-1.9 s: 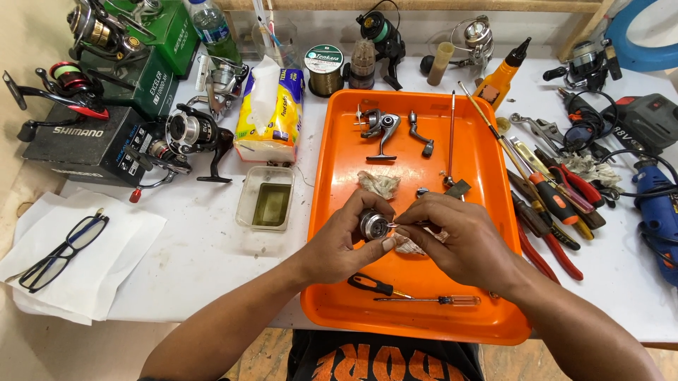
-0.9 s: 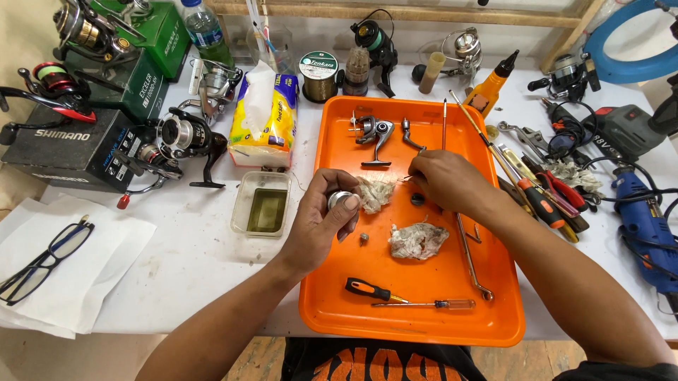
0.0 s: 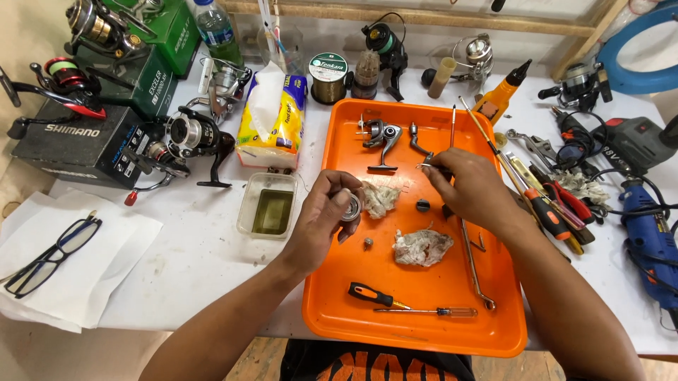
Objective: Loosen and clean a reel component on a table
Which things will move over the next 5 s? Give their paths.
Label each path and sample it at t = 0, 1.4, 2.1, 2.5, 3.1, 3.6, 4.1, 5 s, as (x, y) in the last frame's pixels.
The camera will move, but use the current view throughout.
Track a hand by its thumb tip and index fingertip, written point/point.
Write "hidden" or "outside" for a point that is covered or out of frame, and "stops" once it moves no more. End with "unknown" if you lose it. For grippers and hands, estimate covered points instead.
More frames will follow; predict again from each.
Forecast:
silver reel spool: (350, 207) (349, 211) (381, 229) (390, 237) (395, 240) (394, 235) (394, 233) (390, 225)
metal tweezers: (430, 165) hidden (446, 199) (427, 237) (425, 243) (428, 233) (417, 232) (424, 224)
left hand: (344, 194)/(357, 185) (334, 193)/(358, 188) (383, 246)/(396, 216) (396, 258)/(396, 222) (393, 254)/(408, 229) (394, 252)/(406, 222) (392, 249)/(404, 224) (388, 235)/(404, 211)
right hand: (428, 169)/(428, 170) (418, 173)/(418, 170) (430, 203)/(426, 190) (427, 240)/(422, 230) (424, 244)/(419, 239) (426, 236)/(418, 226) (422, 237)/(416, 233) (431, 228)/(426, 219)

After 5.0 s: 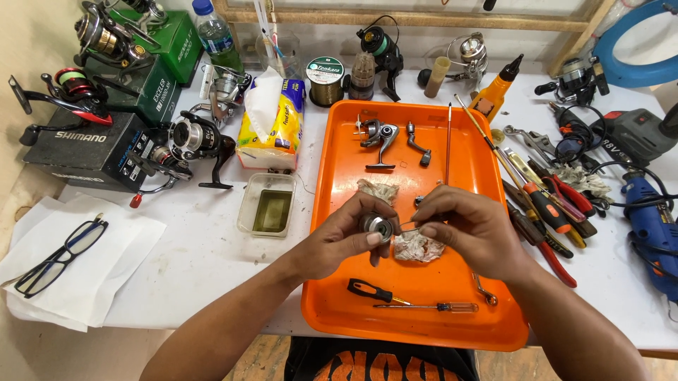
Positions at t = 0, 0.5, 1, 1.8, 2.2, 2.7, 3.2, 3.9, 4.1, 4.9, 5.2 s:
silver reel spool: (378, 228) (343, 201) (328, 199) (321, 196) (324, 197) (347, 205) (360, 210) (368, 212) (367, 211) (370, 209) (358, 213)
metal tweezers: (411, 225) (434, 189) (390, 180) (349, 165) (368, 173) (404, 189) (391, 216) (398, 215) (396, 214) (398, 208) (395, 206)
small metal washer: (398, 230) (421, 190) (379, 182) hidden hidden hidden hidden hidden hidden hidden (345, 175)
left hand: (376, 237)/(392, 213) (342, 198)/(354, 181) (318, 185)/(335, 176) (310, 185)/(325, 170) (313, 184)/(328, 171) (337, 199)/(356, 178) (350, 208)/(363, 180) (359, 211)/(372, 184) (359, 211)/(370, 184) (362, 210)/(371, 185) (352, 212)/(370, 190)
right hand: (418, 229)/(413, 220) (439, 193)/(434, 185) (396, 180)/(393, 172) (359, 165)/(356, 162) (396, 136)/(395, 138) (405, 190)/(396, 175) (386, 218)/(381, 207) (391, 217)/(386, 211) (393, 218)/(387, 211) (391, 211)/(387, 204) (400, 203)/(393, 199)

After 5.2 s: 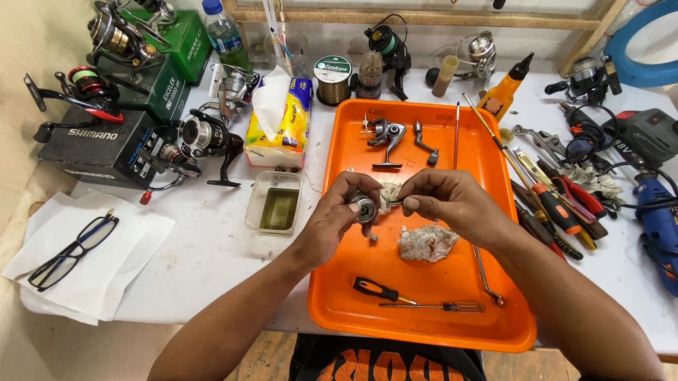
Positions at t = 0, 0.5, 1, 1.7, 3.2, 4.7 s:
silver reel spool: (363, 208) (331, 182) (332, 184) (354, 201) (354, 201) (357, 209)
metal tweezers: (400, 202) (383, 165) (364, 172) (386, 202) (386, 194) (388, 193)
small grey drag washer: (389, 203) (371, 165) (357, 174) hidden hidden (358, 171)
left hand: (358, 208)/(376, 186) (322, 179)/(329, 155) (323, 179)/(331, 158) (346, 200)/(354, 162) (350, 189)/(361, 173) (366, 192)/(378, 200)
right hand: (406, 199)/(399, 195) (386, 164)/(386, 159) (372, 170)/(371, 170) (381, 206)/(373, 196) (386, 196)/(381, 190) (395, 193)/(389, 187)

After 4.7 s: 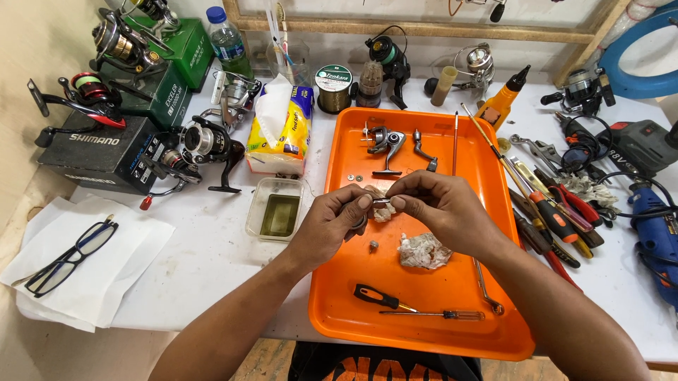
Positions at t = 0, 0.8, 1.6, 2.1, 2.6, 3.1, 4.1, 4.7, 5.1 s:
silver reel spool: (357, 216) (353, 215) (353, 217) (354, 217) (354, 219) (334, 202) (326, 203) stops
metal tweezers: (388, 200) (396, 196) (396, 199) (391, 200) (399, 199) (393, 180) (377, 178) (376, 190) (373, 191)
small shiny metal washer: (376, 200) (371, 195) (372, 197) (373, 197) (377, 200) (375, 182) (357, 183) stops
small dark drag washer: hidden hidden hidden hidden (375, 203) (360, 191) (351, 193) stops
left hand: (366, 199)/(377, 207) (359, 192)/(375, 202) (360, 193)/(373, 203) (362, 194)/(375, 205) (371, 201)/(381, 203) (354, 190)/(364, 187) (353, 192)/(356, 190) (357, 196)/(358, 194) (356, 196)/(356, 196)
right hand: (395, 200)/(389, 194) (394, 198)/(391, 189) (393, 198)/(388, 191) (389, 201)/(383, 195) (393, 199)/(390, 192) (398, 183)/(395, 175) (387, 181)/(385, 173) (385, 191)/(381, 186) (383, 192)/(379, 186)

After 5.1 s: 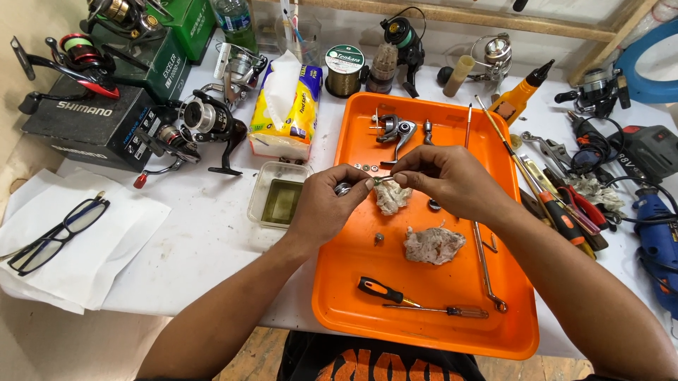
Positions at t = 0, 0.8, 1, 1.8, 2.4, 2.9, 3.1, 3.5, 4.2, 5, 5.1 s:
silver reel spool: (342, 189) (339, 186) (348, 191) (370, 198) (371, 197) (367, 189) (366, 188) (370, 188) (370, 192) (357, 187) (362, 192)
metal tweezers: (390, 178) (388, 169) (398, 166) (398, 202) (399, 202) (402, 200) (402, 200) (402, 198) (398, 200) (428, 166) (425, 166)
small dark drag washer: (377, 180) (385, 172) stops
left hand: (372, 182)/(371, 182) (362, 171)/(364, 174) (356, 174)/(362, 168) (365, 191)/(378, 165) (368, 190)/(381, 167) (367, 188)/(376, 162) (365, 188)/(374, 159) (367, 190)/(374, 157) (366, 194)/(375, 158) (352, 181)/(362, 159) (357, 192)/(371, 167)
right hand: (400, 180)/(396, 173) (395, 170)/(398, 168) (400, 169)/(402, 163) (393, 205)/(388, 197) (393, 205)/(388, 198) (397, 202)/(394, 192) (399, 201)/(393, 192) (400, 202)/(396, 191) (396, 203)/(394, 197) (418, 166)/(416, 161) (414, 166)/(413, 160)

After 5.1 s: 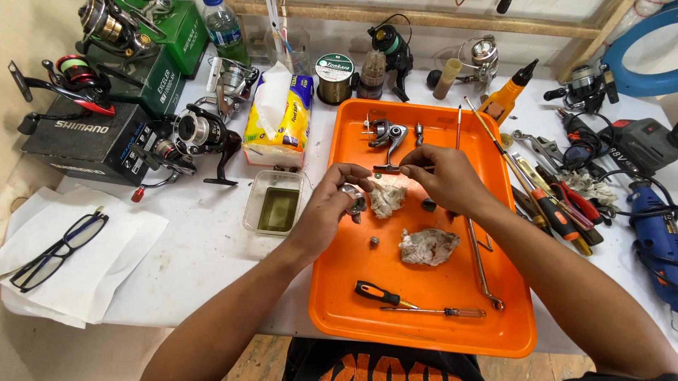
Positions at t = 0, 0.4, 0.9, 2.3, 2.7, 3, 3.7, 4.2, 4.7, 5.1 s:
silver reel spool: (353, 198) (355, 202) (361, 205) (354, 204) (354, 208) (360, 215) (365, 218) (363, 220) (369, 226) (379, 226)
metal tweezers: (415, 169) (404, 176) (387, 210) (409, 177) (413, 178) (411, 177) hidden hidden hidden hidden
larger crumpled stained tissue: (428, 247) (428, 247) (428, 247) (428, 247) (428, 247) (428, 247) (428, 247) (428, 247) (423, 245) (461, 248)
left hand: (348, 198)/(361, 173) (350, 196)/(365, 175) (355, 197)/(370, 172) (348, 198)/(360, 171) (348, 197)/(364, 172) (354, 203)/(372, 175) (358, 192)/(382, 185) (353, 209)/(380, 187) (359, 214)/(385, 194) (374, 222)/(393, 213)
right hand: (404, 170)/(403, 164) (403, 175)/(400, 169) (387, 210)/(380, 203) (410, 176)/(407, 172) (411, 181)/(409, 175) (408, 179)/(406, 173) (372, 240)/(379, 233) (420, 229)/(421, 221) (426, 250)/(425, 242) (440, 242)/(428, 229)

